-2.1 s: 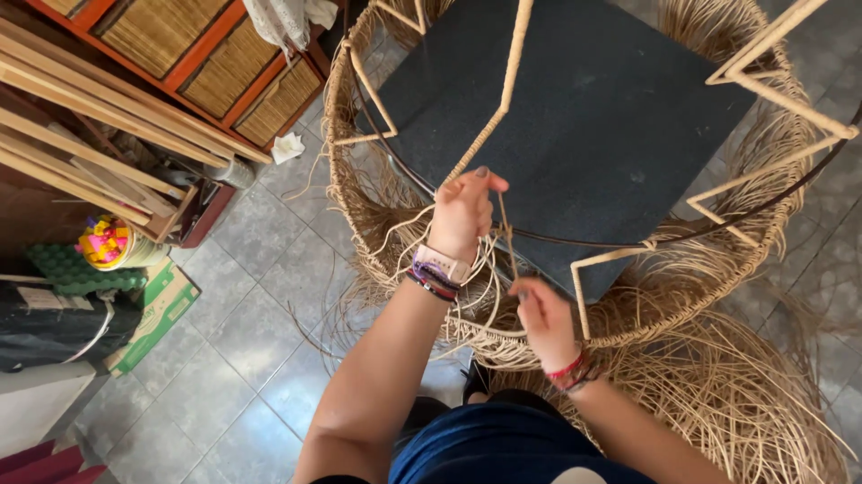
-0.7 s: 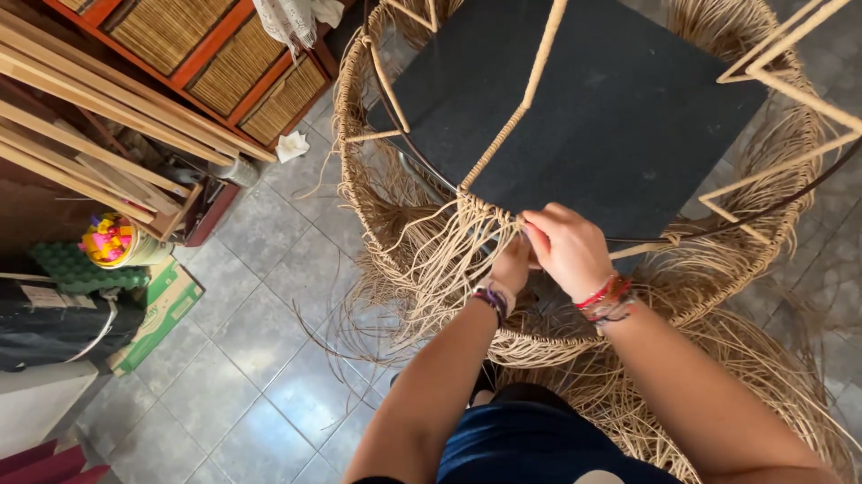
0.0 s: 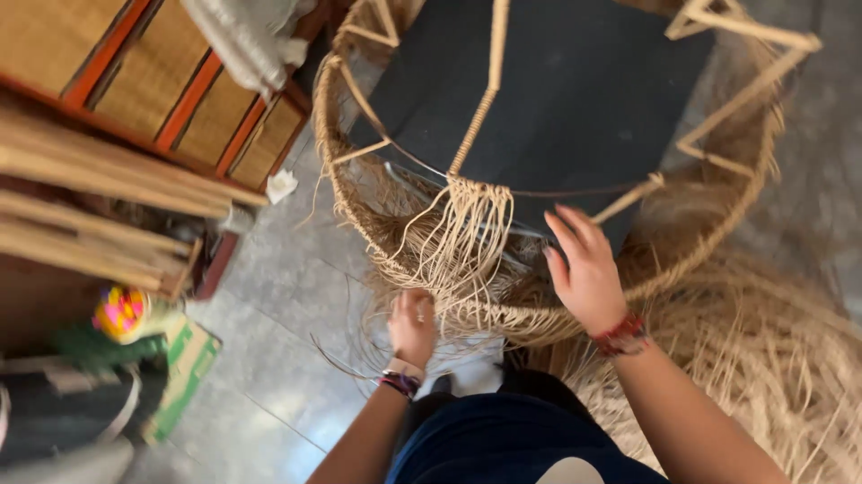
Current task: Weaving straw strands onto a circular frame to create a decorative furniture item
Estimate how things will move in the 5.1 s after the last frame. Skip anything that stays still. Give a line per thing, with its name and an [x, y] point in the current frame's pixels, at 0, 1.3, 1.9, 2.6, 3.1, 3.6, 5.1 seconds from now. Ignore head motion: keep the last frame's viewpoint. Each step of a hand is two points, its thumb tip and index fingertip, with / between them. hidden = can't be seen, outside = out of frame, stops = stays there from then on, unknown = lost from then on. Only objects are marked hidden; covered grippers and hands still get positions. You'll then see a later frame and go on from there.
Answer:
left hand: [428, 306]/[429, 297] outside outside outside outside outside outside
right hand: [553, 248]/[545, 216] outside outside outside outside outside outside

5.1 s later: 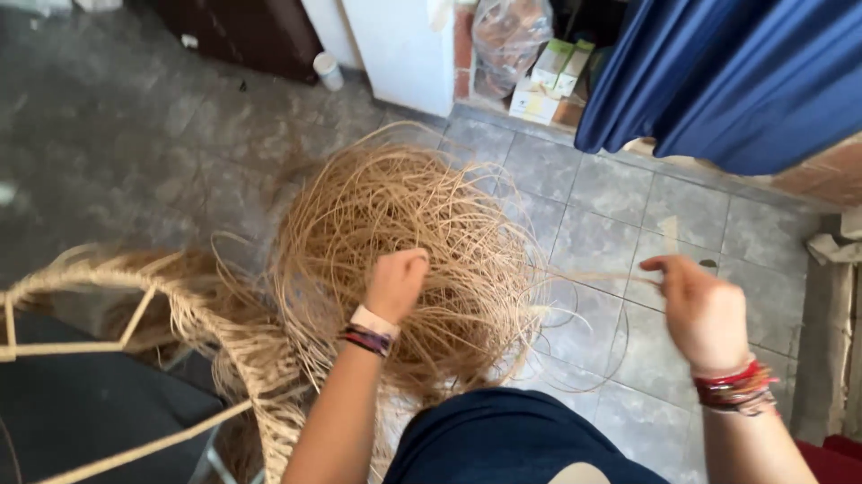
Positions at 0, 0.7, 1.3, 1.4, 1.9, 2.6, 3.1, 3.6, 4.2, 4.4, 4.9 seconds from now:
thin tan straw strand: [593, 276] [537, 310] [576, 294] [554, 282] [538, 301] [527, 283] [539, 299] [548, 300] [540, 302] [542, 296] [540, 285]
left hand: [433, 265]/[427, 287] [496, 295]/[499, 307] [459, 263]/[447, 288] [486, 282]/[476, 301] [506, 297]/[515, 305] [489, 279]/[492, 290] [487, 279]/[471, 306] [473, 267]/[459, 294] [469, 251]/[454, 280] [520, 276]/[505, 298] [483, 247]/[465, 277]
right hand: [666, 272]/[638, 265] [594, 301]/[575, 296] [638, 300]/[618, 295] [607, 305]/[586, 288] [576, 305]/[563, 303] [566, 303]/[559, 303] [602, 311]/[591, 329] [600, 309]/[600, 329] [605, 305]/[586, 315] [571, 309]/[557, 321] [612, 318]/[604, 340]

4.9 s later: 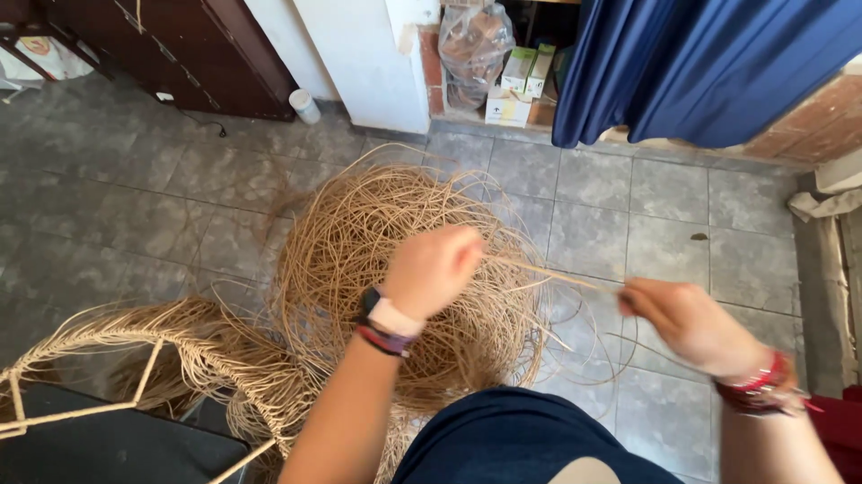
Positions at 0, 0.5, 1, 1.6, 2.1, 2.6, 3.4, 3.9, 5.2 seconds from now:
thin tan straw strand: [550, 272] [553, 301] [547, 339] [553, 359] [626, 403] [613, 445] outside outside outside
left hand: [491, 242]/[478, 274] [503, 287]/[508, 290] [520, 318]/[520, 309] [531, 349]/[550, 339] [650, 427]/[588, 350] outside/[546, 446] outside outside outside
right hand: [622, 293]/[619, 316] [601, 314]/[591, 331] [571, 350]/[580, 386] [588, 375]/[583, 393] [654, 405]/[651, 401] [653, 426]/[641, 415] [488, 479]/[489, 462] outside outside

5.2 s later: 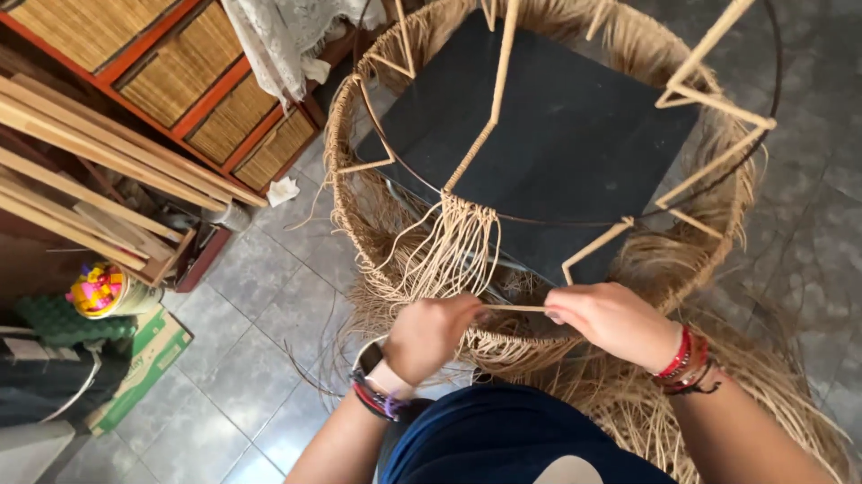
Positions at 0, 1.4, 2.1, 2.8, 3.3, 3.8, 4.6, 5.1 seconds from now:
thin tan straw strand: [515, 308] [552, 239] [550, 248] [524, 250] [511, 254] [509, 252] [504, 251] [501, 246]
left hand: [476, 314]/[483, 315] [539, 301]/[539, 302] [551, 289]/[545, 278] [525, 345]/[523, 355] [517, 337]/[516, 359] [508, 341]/[493, 363] [507, 330]/[497, 349] [501, 303]/[501, 326]
right hand: [566, 312]/[532, 298] [551, 286]/[534, 274] [553, 273]/[547, 279] [533, 267]/[524, 265] [518, 265]/[510, 263] [516, 264]/[507, 265] stops

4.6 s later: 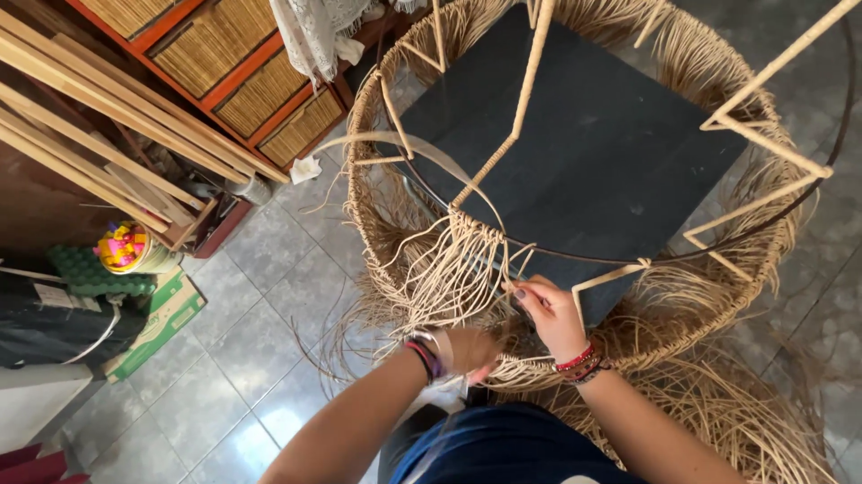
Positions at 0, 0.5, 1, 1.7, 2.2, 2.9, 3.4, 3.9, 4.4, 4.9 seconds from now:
thin tan straw strand: [506, 276] [503, 270] [504, 269] [511, 270] [520, 257] [510, 272] [508, 263] [507, 281] hidden hidden
left hand: [501, 353]/[488, 370] [498, 325]/[494, 349] [501, 315]/[502, 324] [512, 284]/[506, 281] [514, 208]/[511, 212] [476, 278]/[492, 273] [475, 333]/[501, 311] [461, 353]/[466, 346] outside outside
right hand: [517, 291]/[507, 289] [511, 288]/[504, 284] [513, 290]/[505, 287] [512, 296]/[504, 289] [525, 300]/[512, 297] [514, 334]/[503, 330] [521, 255]/[520, 243] [537, 312]/[537, 286] outside outside

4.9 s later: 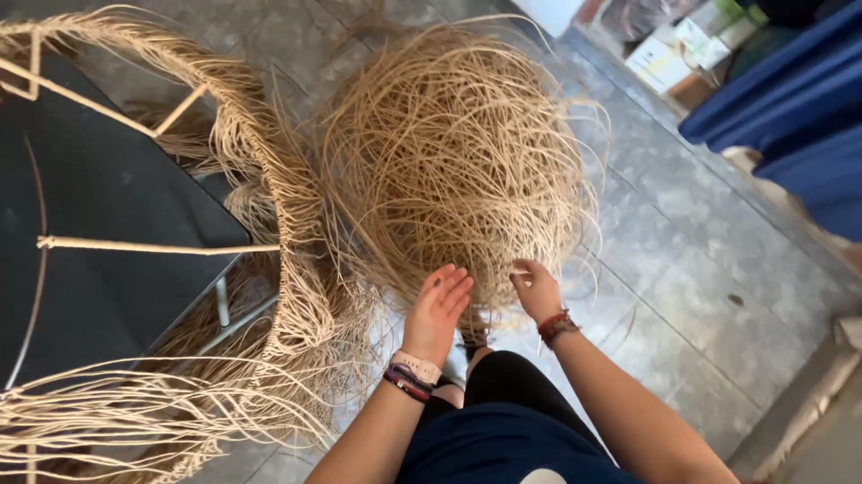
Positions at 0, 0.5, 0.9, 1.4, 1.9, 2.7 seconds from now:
thin tan straw strand: hidden [519, 238] [565, 284] [581, 352] [601, 408] [689, 337]
left hand: [442, 281]/[452, 266] [489, 281]/[511, 289] [476, 217]/[500, 211] [573, 369]/[575, 380] [573, 293]/[595, 298] [637, 252]/[665, 265]
right hand: [511, 273]/[518, 261] [519, 234]/[509, 245] [601, 302]/[592, 321] [563, 305]/[551, 326] [680, 420]/[637, 418] [702, 359]/[697, 388]

